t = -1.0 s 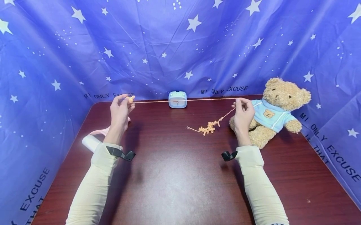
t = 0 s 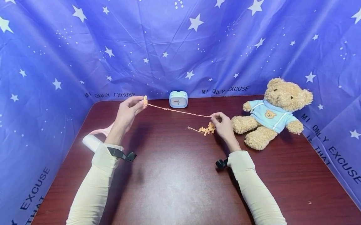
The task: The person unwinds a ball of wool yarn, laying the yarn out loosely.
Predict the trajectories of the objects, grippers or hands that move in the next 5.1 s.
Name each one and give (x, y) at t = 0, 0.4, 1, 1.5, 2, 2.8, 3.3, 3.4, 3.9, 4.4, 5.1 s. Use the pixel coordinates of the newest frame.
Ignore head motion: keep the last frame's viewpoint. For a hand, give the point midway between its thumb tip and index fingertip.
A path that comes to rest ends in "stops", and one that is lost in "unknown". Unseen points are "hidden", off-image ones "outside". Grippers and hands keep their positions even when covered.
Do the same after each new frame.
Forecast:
orange wool yarn: (183, 112) (184, 118) (183, 119) (172, 118) (169, 109) (189, 102) (193, 104) (195, 104) (195, 104) (193, 106) (185, 117)
left hand: (146, 100) (152, 102) (156, 104) (158, 104) (158, 106) (159, 111) (156, 109) (156, 109) (151, 108) (148, 105) (154, 105)
right hand: (214, 117) (211, 120) (203, 118) (175, 117) (176, 110) (213, 98) (228, 97) (230, 98) (241, 97) (234, 102) (211, 120)

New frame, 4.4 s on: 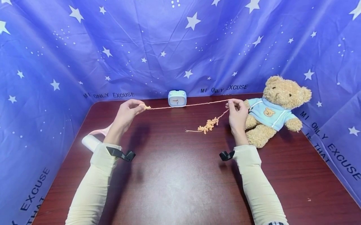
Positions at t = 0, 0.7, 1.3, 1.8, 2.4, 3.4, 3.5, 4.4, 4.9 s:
orange wool yarn: (192, 105) (183, 116) (184, 120) (181, 121) (170, 116) (189, 102) stops
left hand: (146, 105) (152, 105) (157, 107) (159, 107) (160, 108) (155, 110) (154, 110) (145, 106) (138, 108)
right hand: (232, 100) (209, 119) (208, 117) (196, 115) (174, 118) (217, 98) (220, 98) (237, 97) (240, 97)

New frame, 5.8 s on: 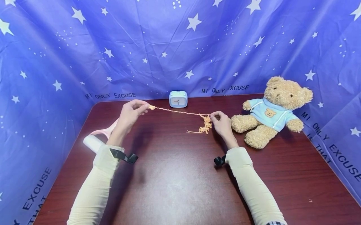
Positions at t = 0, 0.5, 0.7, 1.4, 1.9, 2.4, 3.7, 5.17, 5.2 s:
orange wool yarn: (185, 112) (184, 122) (179, 120) (173, 109) (188, 103) (195, 104) (193, 102) (202, 124) (202, 124)
left hand: (151, 105) (157, 106) (158, 107) (159, 109) (156, 110) (155, 111) (143, 105) (159, 109) (159, 109)
right hand: (214, 115) (206, 114) (190, 114) (182, 110) (212, 100) (235, 97) (240, 100) (174, 118) (173, 118)

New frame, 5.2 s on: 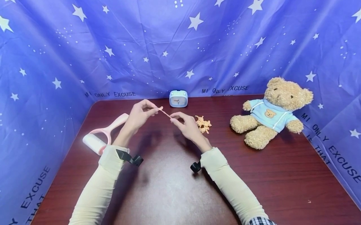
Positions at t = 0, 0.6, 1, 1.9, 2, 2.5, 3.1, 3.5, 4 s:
orange wool yarn: (202, 124) (200, 124) (202, 124) (202, 124) (203, 124) (202, 124) (198, 123) (183, 121) (200, 123)
left hand: (159, 108) (156, 108) (156, 108) (155, 106) (156, 107) (161, 114) (165, 116) (166, 114) (177, 118)
right hand: (173, 118) (198, 105) (210, 102) (211, 106) (211, 108) (210, 116) (202, 117) (190, 121) (205, 114)

